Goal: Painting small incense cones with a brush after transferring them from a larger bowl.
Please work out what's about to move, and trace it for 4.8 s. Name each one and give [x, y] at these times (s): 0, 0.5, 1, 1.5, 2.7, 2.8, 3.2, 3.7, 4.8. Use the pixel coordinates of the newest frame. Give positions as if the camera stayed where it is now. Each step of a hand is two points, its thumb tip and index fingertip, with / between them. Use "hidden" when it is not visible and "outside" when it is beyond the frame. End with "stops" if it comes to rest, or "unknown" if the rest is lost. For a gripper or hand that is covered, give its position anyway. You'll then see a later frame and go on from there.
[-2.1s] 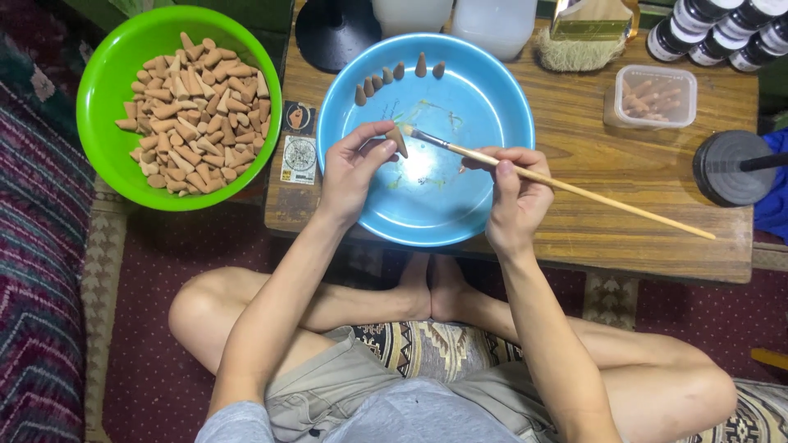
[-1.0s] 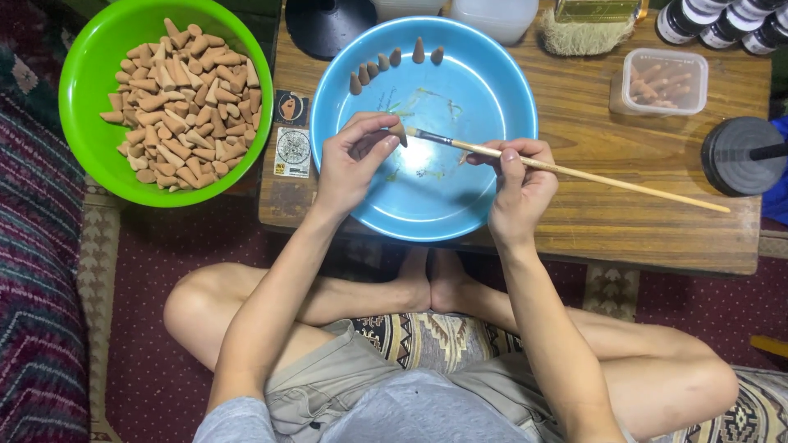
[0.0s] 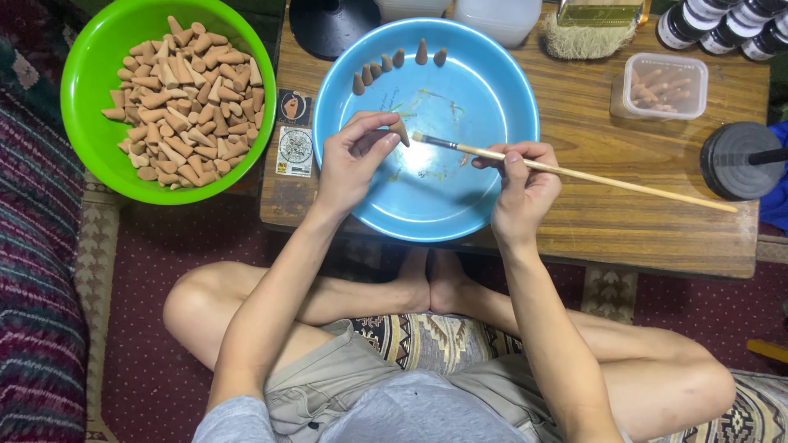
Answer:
right hand: [514, 147]/[508, 149] [510, 150]/[505, 152] [511, 152]/[507, 155] [528, 143]/[521, 144] [513, 147]/[510, 151] [514, 145]/[510, 150] [528, 141]/[518, 145] [533, 135]/[519, 145] [534, 134]/[517, 146]

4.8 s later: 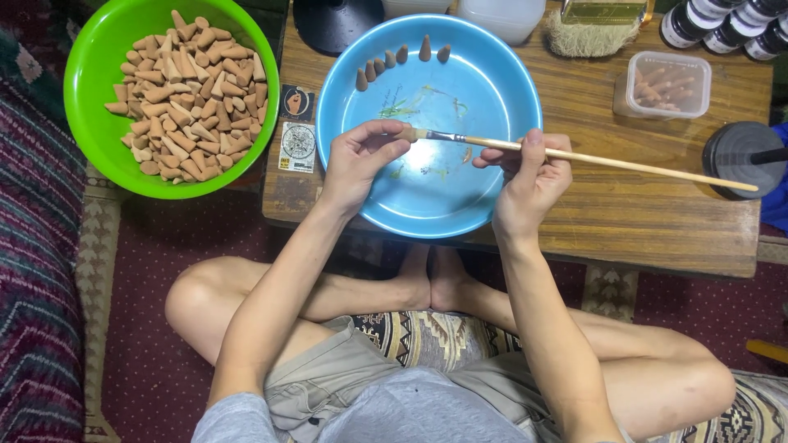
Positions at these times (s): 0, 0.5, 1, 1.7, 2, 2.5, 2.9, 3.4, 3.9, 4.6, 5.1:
long wooden paintbrush: [585, 159] [592, 156] [573, 168] [571, 192] [581, 188] [581, 192] [579, 205] [560, 173] [566, 154] [588, 169] [593, 170]
small brown incense cone: [405, 135] [406, 135] [404, 131] [400, 124] [403, 125] [400, 124] [399, 126] [395, 121] [413, 131] stops
left hand: [410, 144]/[402, 124] [409, 143]/[403, 124] [400, 133]/[399, 113] [394, 130]/[394, 109] [397, 131]/[396, 111] [394, 127]/[395, 108] [393, 128]/[392, 108] [397, 135]/[388, 120] [419, 149]/[411, 120] [414, 143]/[412, 113] [414, 145]/[412, 115]
right hand: [539, 131]/[521, 143] [541, 128]/[524, 142] [536, 142]/[521, 146] [504, 157]/[495, 156] [515, 154]/[504, 155] [506, 156]/[499, 157] [493, 163]/[489, 165] [532, 150]/[512, 151] [533, 131]/[512, 140] [528, 137]/[513, 149] [526, 136]/[511, 148]

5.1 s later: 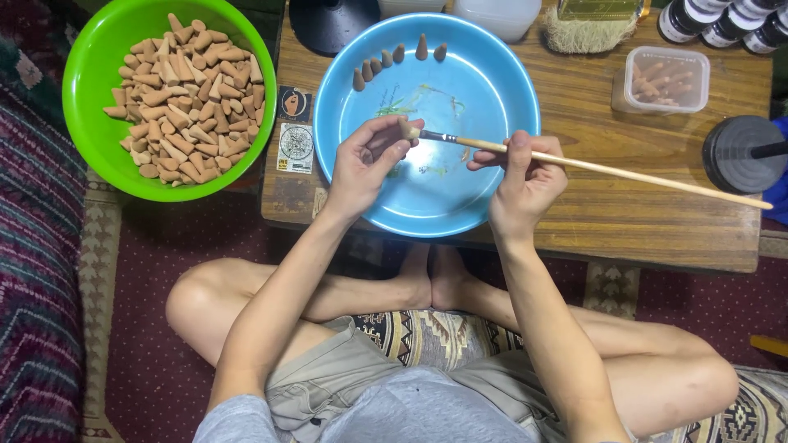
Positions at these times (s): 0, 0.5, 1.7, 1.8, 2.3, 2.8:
long wooden paintbrush: [590, 166] [590, 172] [581, 174] [579, 178] [573, 166] [583, 158]
small brown incense cone: [408, 129] [407, 128] [392, 132] [390, 139] [389, 140] [405, 94]
left hand: [411, 143]/[408, 113] [409, 146]/[406, 116] [399, 143]/[391, 125] [397, 146]/[395, 129] [395, 147]/[399, 125] [413, 107]/[409, 82]
right hand: [522, 133]/[507, 145] [515, 133]/[501, 145] [526, 145]/[512, 147] [511, 147]/[504, 148] [501, 144]/[497, 148] [488, 138]/[486, 142]

